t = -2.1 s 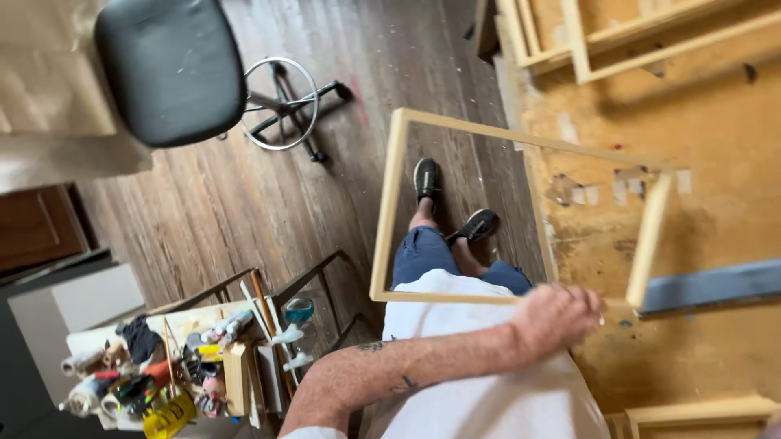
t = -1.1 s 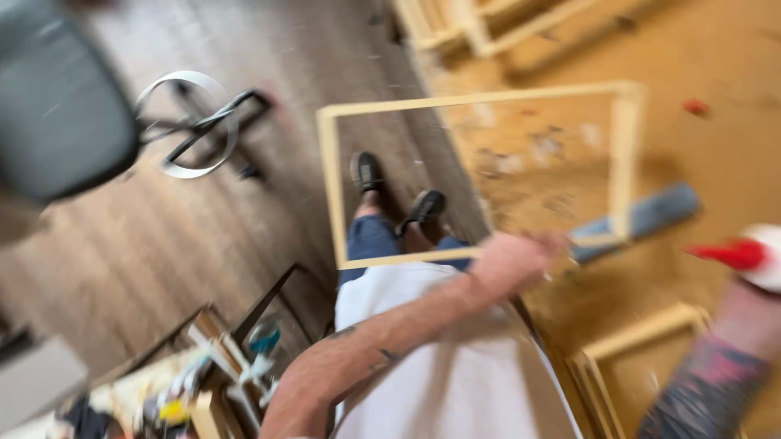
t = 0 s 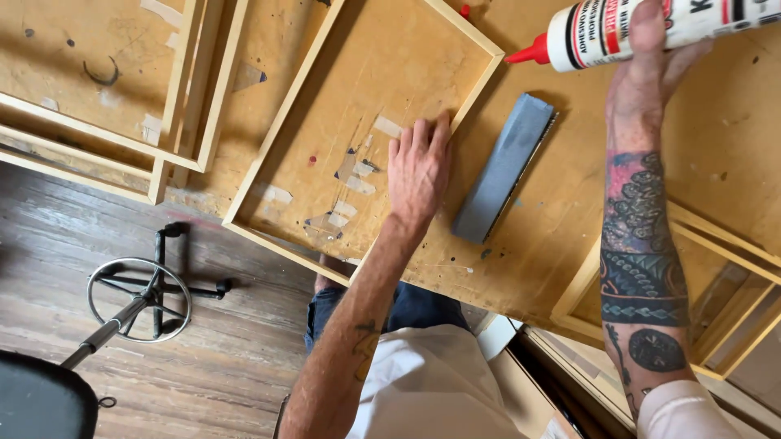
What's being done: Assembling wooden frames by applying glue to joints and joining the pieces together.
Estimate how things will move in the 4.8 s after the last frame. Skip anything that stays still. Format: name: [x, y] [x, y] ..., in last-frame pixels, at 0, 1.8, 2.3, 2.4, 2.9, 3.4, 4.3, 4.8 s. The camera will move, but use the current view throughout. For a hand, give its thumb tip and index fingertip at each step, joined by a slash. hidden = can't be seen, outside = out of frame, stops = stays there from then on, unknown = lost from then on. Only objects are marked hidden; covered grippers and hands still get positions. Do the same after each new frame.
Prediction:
rectangular light wooden frame: [364, 132] [361, 132] [360, 131] [361, 131] [360, 130] [366, 139] [341, 189] [343, 195]
white glue bottle with red nozzle: [659, 24] hidden hidden hidden [637, 40] [417, 274] [454, 310] [449, 326]
left hand: [448, 136]/[443, 108] [441, 143]/[441, 116] [442, 138]/[443, 115] [441, 139]/[443, 115] [442, 152]/[431, 122] [329, 277]/[333, 259] [353, 268]/[356, 268] [358, 268]/[359, 268]

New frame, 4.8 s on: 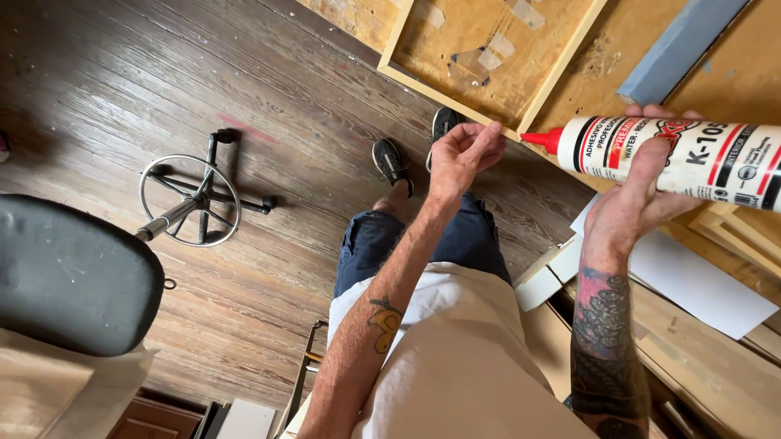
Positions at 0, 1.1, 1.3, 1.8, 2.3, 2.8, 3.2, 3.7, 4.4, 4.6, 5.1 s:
rectangular light wooden frame: [500, 30] [490, 44] [490, 44] outside outside [524, 1] outside outside outside outside outside
white glue bottle with red nozzle: [671, 156] [661, 169] [660, 174] [530, 51] [483, 14] [457, 16] [446, 15] [421, 13] outside outside outside
left hand: [497, 127]/[491, 134] [495, 127]/[488, 136] [495, 127]/[488, 137] [436, 103]/[429, 99] [428, 88]/[422, 86] [427, 89]/[420, 86] [425, 89]/[418, 85] [426, 89]/[419, 84] [428, 101]/[408, 111] [533, 96]/[512, 78] outside
right hand: [656, 137]/[695, 124] [617, 145]/[673, 131] [608, 149]/[667, 134] [496, 52]/[544, 3] [456, 18]/outside [425, 25]/outside [408, 32]/outside [391, 23]/outside outside outside outside

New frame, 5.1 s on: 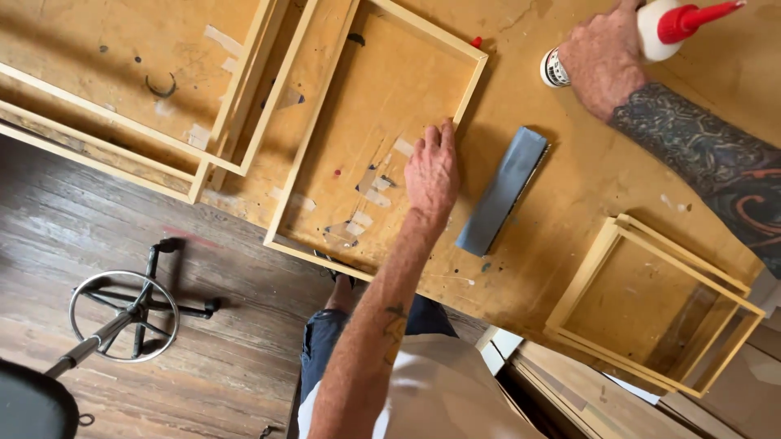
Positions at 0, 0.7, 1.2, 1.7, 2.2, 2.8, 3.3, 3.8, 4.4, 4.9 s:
rectangular light wooden frame: [376, 140] [351, 174] [353, 172] [360, 170] [364, 188] [348, 209] [356, 204] [380, 199] [366, 214] [364, 213]
white glue bottle with red nozzle: [622, 43] [599, 56] stops
left hand: [446, 157]/[446, 130] [419, 196]/[420, 173] [416, 195]/[421, 173] [422, 187]/[430, 165] [334, 295]/[324, 289] [341, 277]/[343, 274] [352, 277]/[355, 274] [357, 286]/[353, 270] [342, 279]/[340, 272] [339, 280]/[338, 275]
right hand: [603, 85]/[596, 52] [479, 144]/[460, 102] [489, 138]/[481, 108] [491, 149]/[488, 122] [385, 328]/[379, 298] [365, 330]/[363, 297] [388, 339]/[388, 312] [335, 329]/[335, 302] [283, 314]/[288, 271] [285, 316]/[284, 273]

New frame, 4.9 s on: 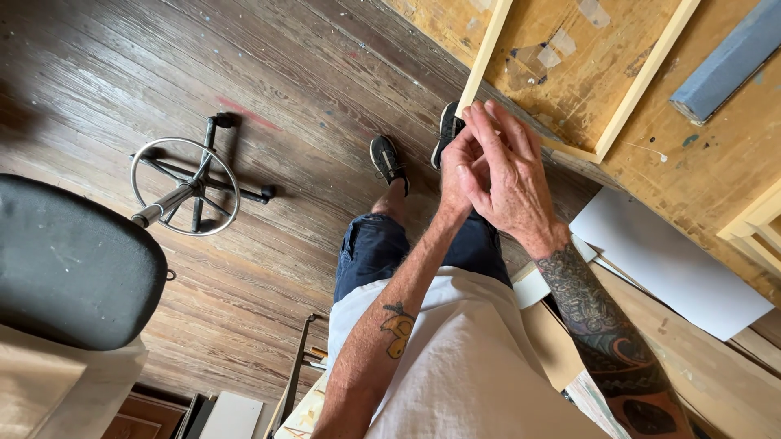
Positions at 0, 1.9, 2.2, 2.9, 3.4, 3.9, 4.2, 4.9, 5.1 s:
rectangular light wooden frame: [592, 30] outside outside outside outside outside outside outside outside
right hand: [456, 166]/[473, 105] outside outside outside unknown

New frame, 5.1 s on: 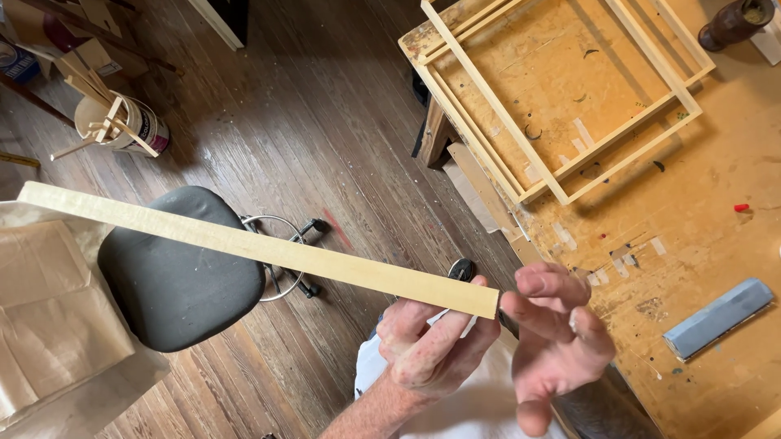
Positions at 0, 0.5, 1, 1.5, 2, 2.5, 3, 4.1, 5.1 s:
rectangular light wooden frame: [262, 249] [267, 243] [273, 247] [279, 249] [327, 246] [369, 250] [362, 274] [348, 299] [353, 306]
left hand: [492, 299]/[476, 293] [488, 290]/[475, 293] [492, 291]/[476, 298] [500, 312]/[488, 308] [421, 262]/[406, 252] [292, 220]/[284, 199] [405, 319]/[371, 282] [454, 308]/[427, 256] [465, 316]/[434, 263]
right hand: [532, 434]/[578, 322] [563, 431]/[581, 301] outside/[582, 315] outside/[601, 374] [542, 378]/[631, 286] [455, 311]/[530, 256] [433, 326]/[507, 253] [530, 407]/[574, 299] [588, 414]/[580, 267]

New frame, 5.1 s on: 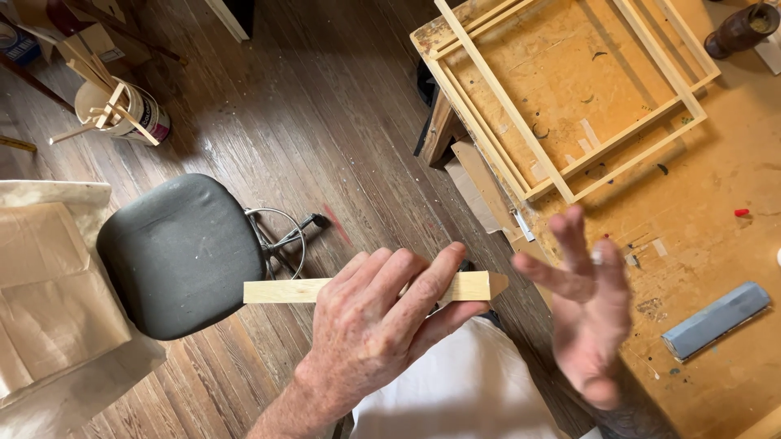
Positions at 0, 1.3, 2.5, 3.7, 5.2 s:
left hand: [485, 301]/[455, 248] [491, 319]/[467, 265] [481, 315]/[460, 262] [482, 301]/[455, 252] [488, 303]/[462, 254]
right hand: [607, 399]/[603, 254] [584, 419]/[598, 334] [537, 428]/[549, 342] [641, 349]/[557, 246] [574, 382]/[522, 273]

